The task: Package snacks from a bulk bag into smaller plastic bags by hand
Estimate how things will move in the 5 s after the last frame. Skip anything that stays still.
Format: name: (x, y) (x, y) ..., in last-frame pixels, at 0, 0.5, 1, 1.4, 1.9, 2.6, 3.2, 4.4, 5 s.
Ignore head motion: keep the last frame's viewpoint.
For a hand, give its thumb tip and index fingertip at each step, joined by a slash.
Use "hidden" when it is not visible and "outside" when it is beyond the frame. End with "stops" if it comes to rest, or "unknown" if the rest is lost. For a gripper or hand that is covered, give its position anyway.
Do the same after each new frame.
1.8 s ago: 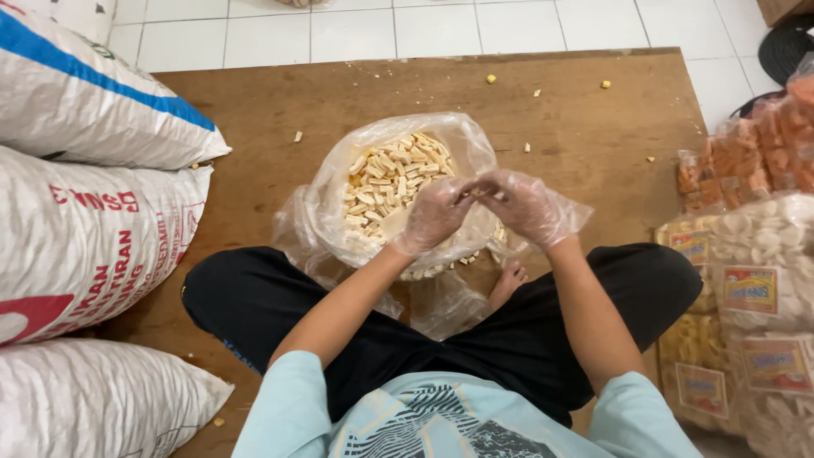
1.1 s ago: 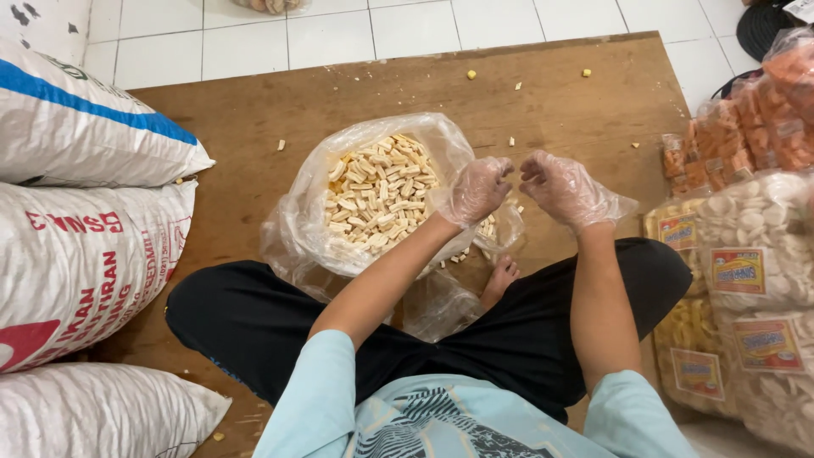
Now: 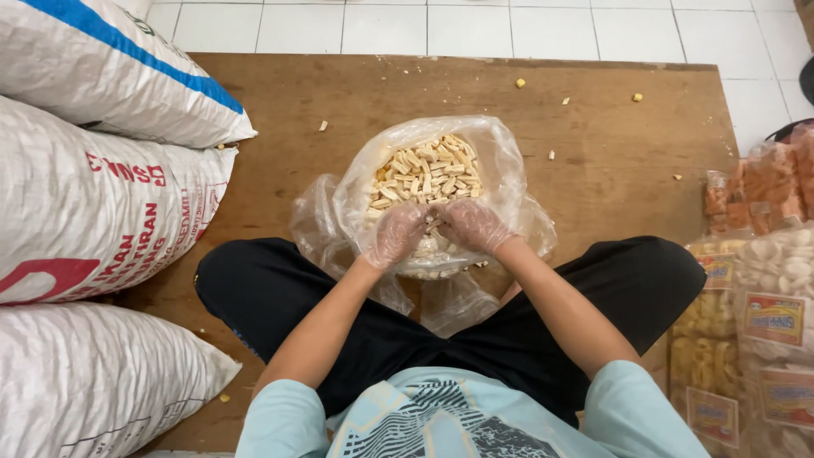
small bunch of pale snack sticks: hidden hidden (437, 220) (437, 218) (439, 212) (432, 201) (438, 201) (442, 202) (519, 190)
left hand: (423, 227)/(427, 222) (426, 227)/(429, 217) (427, 226)/(434, 213) (431, 231)/(435, 215) (441, 224)/(447, 209) (438, 203)/(425, 189) (443, 209)/(435, 189) (443, 208)/(440, 199) (516, 197)/(516, 188)
right hand: (441, 231)/(439, 219) (442, 237)/(451, 228) (446, 234)/(453, 231) (443, 233)/(453, 228) (442, 226)/(446, 221) (428, 213)/(426, 200) (437, 205)/(444, 190) (443, 207)/(449, 197) (517, 197)/(518, 183)

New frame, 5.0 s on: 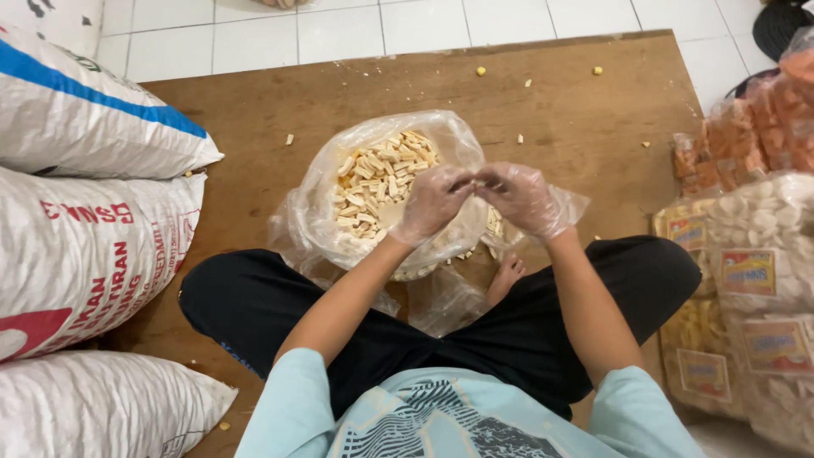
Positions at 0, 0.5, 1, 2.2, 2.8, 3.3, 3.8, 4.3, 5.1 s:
small bunch of pale snack sticks: hidden hidden hidden hidden hidden (405, 229) (393, 206) stops
left hand: (476, 190)/(475, 181) (512, 179)/(514, 169) (405, 219)/(405, 202) (412, 253)/(396, 230) (398, 245)/(399, 234) (399, 239)/(399, 229) (398, 214)/(396, 200) (397, 208)/(393, 193) (392, 207)/(391, 195)
right hand: (475, 192)/(474, 177) (529, 179)/(528, 166) (448, 206)/(446, 195) (414, 247)/(416, 227) (418, 249)/(416, 232) (413, 246)/(416, 231) (396, 222)/(389, 206) (401, 209)/(390, 192) (394, 207)/(390, 196)

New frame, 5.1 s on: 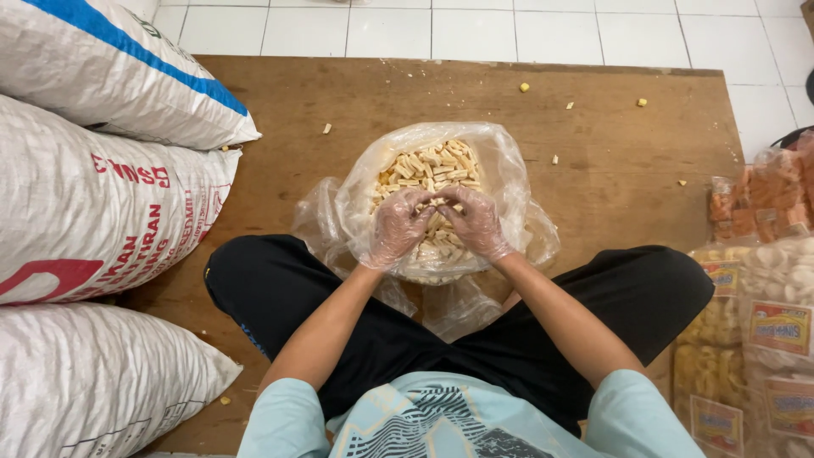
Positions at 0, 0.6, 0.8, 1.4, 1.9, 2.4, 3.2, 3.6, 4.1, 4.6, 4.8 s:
small bunch of pale snack sticks: (436, 202) (446, 208) (461, 209) (553, 200) hidden hidden hidden hidden hidden hidden hidden
left hand: (434, 208)/(435, 196) (443, 212)/(446, 206) (461, 211)/(461, 203) (550, 205)/(551, 197) (518, 198)/(521, 187) (421, 233)/(424, 219) (424, 235)/(424, 233) (441, 225)/(444, 205) (437, 224)/(437, 218) (432, 211)/(437, 202) (438, 207)/(440, 198)
right hand: (433, 209)/(431, 197) (447, 214)/(446, 201) (464, 214)/(464, 200) (554, 206)/(556, 191) (556, 202)/(558, 186) (442, 232)/(438, 220) (433, 245)/(434, 228) (436, 225)/(432, 210) (438, 216)/(438, 192) (436, 214)/(438, 201) (437, 212)/(440, 200)

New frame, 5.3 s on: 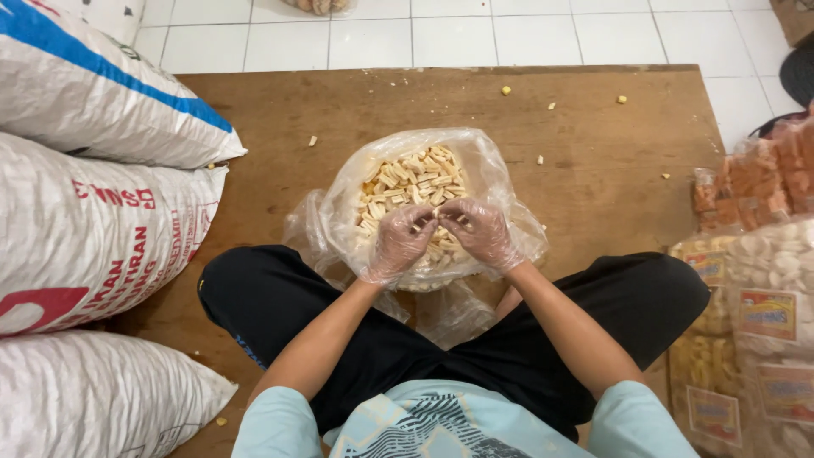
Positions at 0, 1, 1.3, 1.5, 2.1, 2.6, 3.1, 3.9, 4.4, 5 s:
left hand: (440, 220)/(436, 211) (514, 195)/(512, 179) (431, 232)/(430, 214) (417, 239)/(415, 222) (419, 230)/(418, 228) (421, 243)/(419, 235) (422, 232)/(421, 223) (423, 220)/(423, 215) (414, 212)/(417, 203) (411, 210)/(409, 199)
right hand: (439, 219)/(439, 209) (540, 193)/(543, 181) (450, 230)/(447, 217) (418, 248)/(416, 226) (423, 244)/(423, 232) (424, 240)/(423, 232) (427, 227)/(422, 218) (423, 214)/(419, 202) stops

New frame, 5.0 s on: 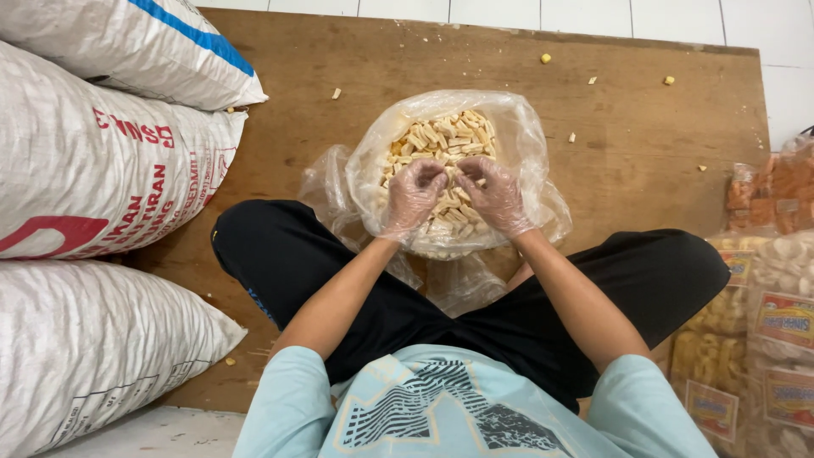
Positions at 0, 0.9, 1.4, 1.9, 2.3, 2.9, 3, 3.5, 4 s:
small bunch of pale snack sticks: (452, 172) (451, 171) (454, 173) (454, 173) (455, 174) (454, 174) (453, 174) (452, 178) (495, 177)
left hand: (443, 174)/(442, 163) (452, 177)/(446, 149) (451, 180)/(456, 163) (454, 177)/(452, 169) (454, 177)/(451, 169) (456, 179)/(447, 170) (456, 179)/(447, 170) (459, 179)/(447, 171) (497, 181)/(496, 170)
right hand: (453, 174)/(454, 164) (449, 181)/(453, 167) (452, 178)/(455, 166) (452, 179)/(457, 167) (451, 180)/(457, 167) (449, 181)/(455, 168) (450, 181)/(455, 169) (449, 184)/(452, 171) (494, 188)/(497, 174)

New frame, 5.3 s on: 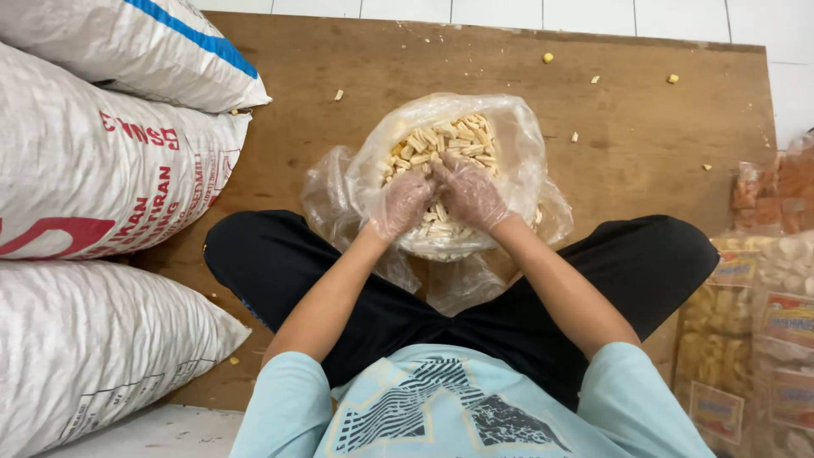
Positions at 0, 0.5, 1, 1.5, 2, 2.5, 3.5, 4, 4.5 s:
small bunch of pale snack sticks: hidden hidden hidden (454, 171) (457, 172) (527, 174) hidden hidden hidden
left hand: (440, 192)/(432, 191) (437, 194)/(432, 192) (439, 189)/(438, 198) (452, 181)/(454, 169) (458, 180)/(452, 174) (521, 183)/(520, 174) (446, 193)/(446, 179) (454, 225)/(438, 212) (449, 214)/(444, 215)
right hand: (442, 191)/(429, 162) (445, 196)/(451, 191) (458, 180)/(455, 168) (454, 177)/(451, 165) (460, 179)/(459, 166) (525, 181)/(526, 168) (490, 197)/(489, 182) (452, 209)/(457, 203) (457, 201)/(453, 191)

